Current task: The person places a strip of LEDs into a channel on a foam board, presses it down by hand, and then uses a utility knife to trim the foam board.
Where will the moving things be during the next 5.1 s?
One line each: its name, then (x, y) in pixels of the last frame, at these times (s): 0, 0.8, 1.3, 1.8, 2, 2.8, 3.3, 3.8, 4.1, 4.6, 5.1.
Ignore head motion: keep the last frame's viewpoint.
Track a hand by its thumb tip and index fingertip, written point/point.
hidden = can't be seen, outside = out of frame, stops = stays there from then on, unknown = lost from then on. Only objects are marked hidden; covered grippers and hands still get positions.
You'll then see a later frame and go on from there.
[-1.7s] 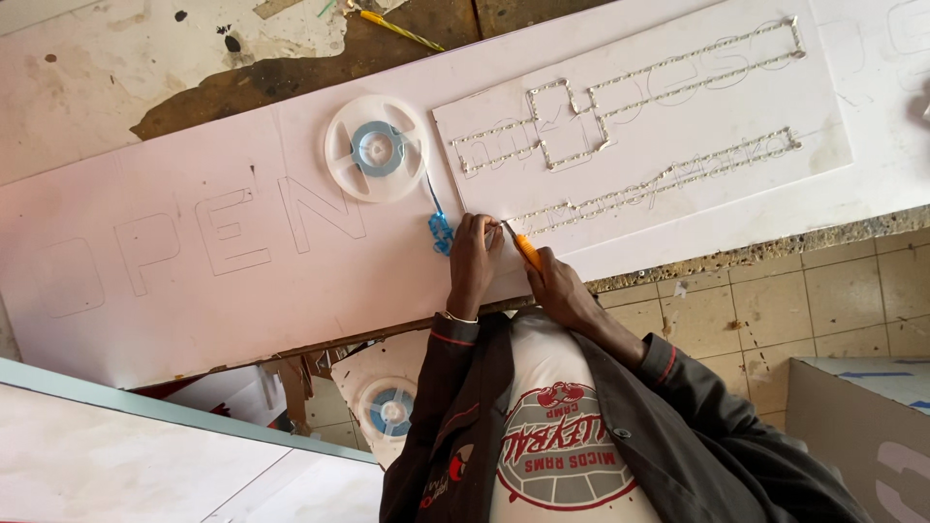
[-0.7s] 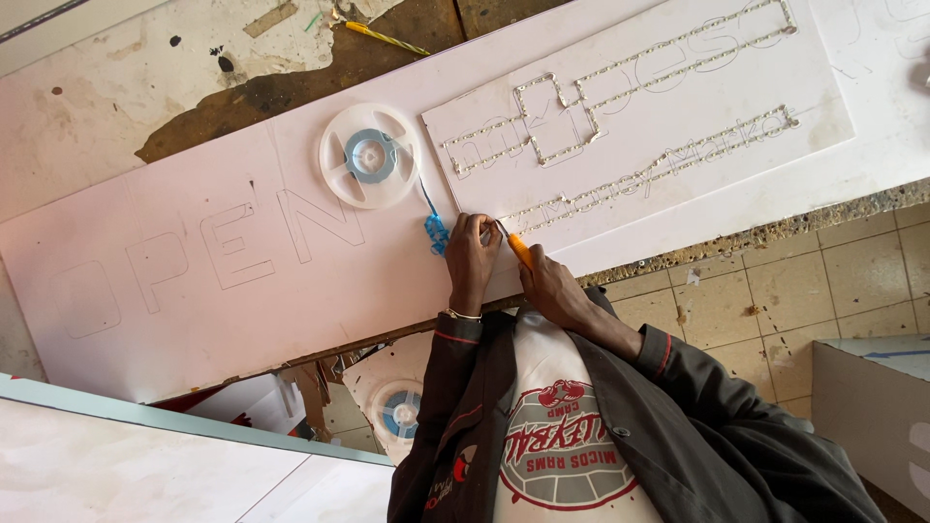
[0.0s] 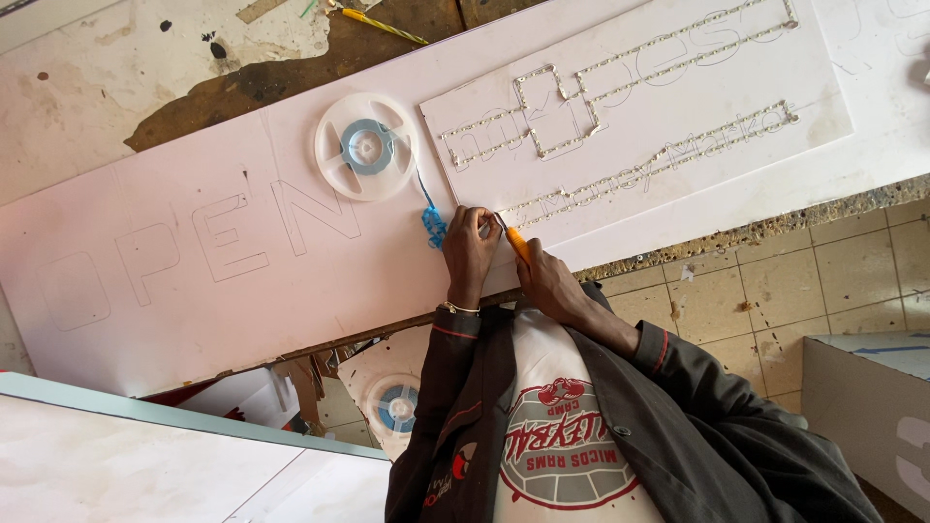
large orange utility knife: (519, 244) (518, 243) (517, 244) (518, 244) (518, 244) (510, 241) (596, 166) stops
left hand: (492, 221)/(489, 220) (492, 220)/(490, 218) (494, 221)/(490, 220) (492, 220)/(490, 219) (492, 220)/(489, 220) (488, 217)/(485, 217) (447, 216)/(446, 201) (469, 218)/(457, 171) (468, 212)/(456, 190) (501, 215)/(497, 209) (502, 218)/(497, 217)
right hand: (518, 261)/(526, 258) (517, 259)/(527, 256) (517, 261)/(528, 259) (516, 258)/(528, 257) (516, 257)/(526, 257) (506, 256)/(520, 252) (578, 197)/(606, 171) (519, 222)/(519, 213) (506, 223)/(503, 211) (532, 213)/(526, 206) (540, 212)/(537, 209)

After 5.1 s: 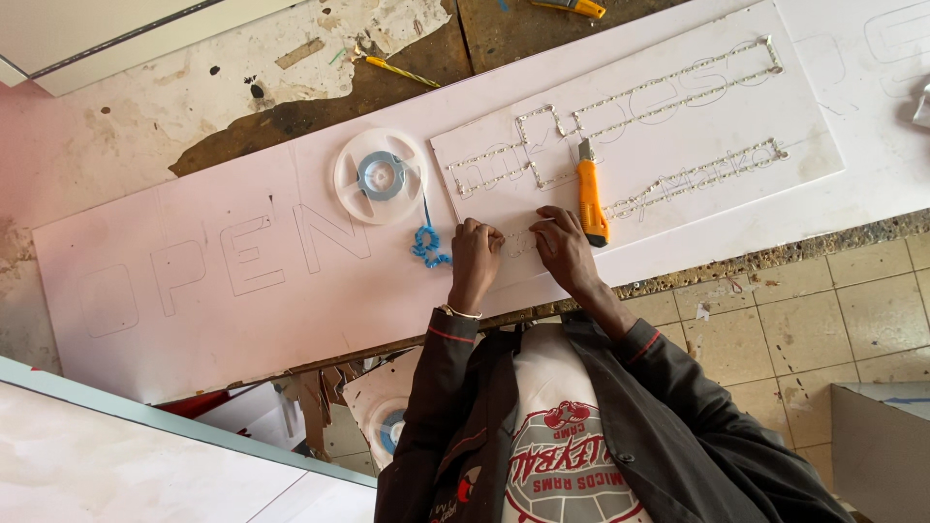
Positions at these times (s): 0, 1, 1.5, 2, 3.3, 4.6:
large orange utility knife: (591, 196) (591, 196) (591, 196) (591, 196) (591, 196) (798, 141)
small foam board with LED strips: (636, 148) (636, 148) (636, 148) (636, 148) (636, 148) (610, 153)
left hand: (503, 240)/(498, 240) (510, 238)/(503, 244) (516, 245)/(510, 251) (516, 262)/(510, 248) (542, 259)/(511, 234) (545, 249)/(505, 227)
right hand: (537, 234)/(534, 230) (510, 237)/(506, 233) (517, 237)/(511, 238) (510, 239)/(510, 236) (550, 260)/(554, 258) (776, 168)/(788, 164)

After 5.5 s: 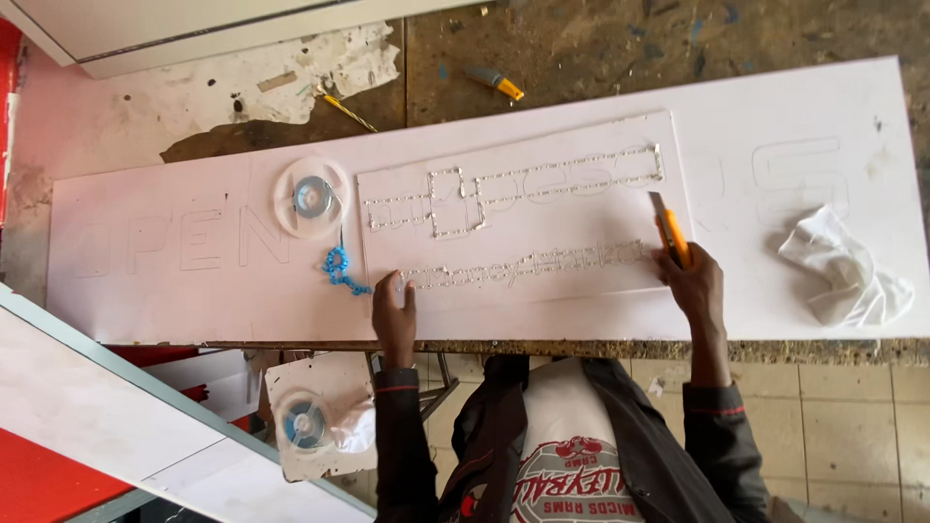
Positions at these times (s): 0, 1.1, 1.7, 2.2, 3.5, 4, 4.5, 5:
large orange utility knife: (671, 235) (755, 301) (708, 258) stops
small foam board with LED strips: (523, 218) (563, 198) (808, 145) outside outside stops
curled blue backing tape: (340, 270) (340, 270) (340, 270) (340, 270) (340, 270) (340, 270) (340, 261) (324, 289)
crumpled white cloth: (843, 270) (843, 270) (843, 270) (843, 270) (771, 276) (685, 247) (493, 279) (385, 262)
left hand: (409, 282)/(396, 272) (385, 263)/(385, 255) (583, 236)/(586, 221) (623, 222)/(631, 216) (551, 273)/(556, 267) (469, 275)/(471, 271) (348, 264)/(326, 248) (344, 337)/(335, 298)
right hand: (653, 256)/(667, 265) (790, 280)/(759, 274) (681, 253)/(686, 241) outside (782, 284)/(786, 262) (723, 257)/(723, 242) (491, 285)/(491, 274) (336, 277)/(345, 277)

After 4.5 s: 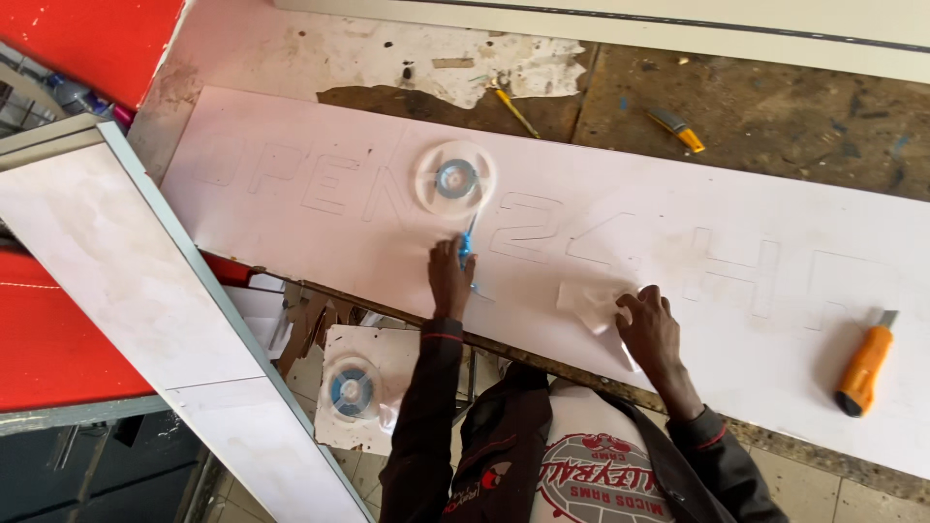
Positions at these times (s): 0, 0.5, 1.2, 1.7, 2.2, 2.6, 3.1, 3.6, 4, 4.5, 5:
white LED strip reel: (455, 179) (455, 179) (455, 179) (448, 178) (448, 180) (460, 199) (461, 199) (460, 197) (452, 202) (464, 203) (473, 211)
curled blue backing tape: (465, 250) (462, 272) (501, 287) (472, 309) (561, 308) (574, 283) (572, 330) (585, 353) (595, 366) (617, 356) (614, 359)
crumpled white cloth: (599, 312) (501, 263) (389, 399) (389, 399) (389, 399) (389, 399) (389, 399) (389, 399) (389, 399) hidden hidden
left hand: (475, 255)/(460, 234) (476, 324)/(465, 283) (400, 372)/(372, 358) (486, 264)/(498, 270) (446, 241)/(451, 238) (551, 283)/(565, 286) (541, 275)/(553, 273) (531, 279)/(539, 295) (465, 256)/(475, 266) (552, 303)/(556, 316) (538, 303)/(545, 308)
right hand: (617, 318)/(619, 308) (480, 264)/(486, 267) (493, 274)/(506, 263) (462, 328)/(459, 322) (632, 316)/(639, 310) (538, 301)/(542, 297) (563, 313)/(556, 315) (561, 320)/(553, 325) (594, 331)/(585, 323) (561, 322)/(553, 289) (556, 298)/(555, 290)

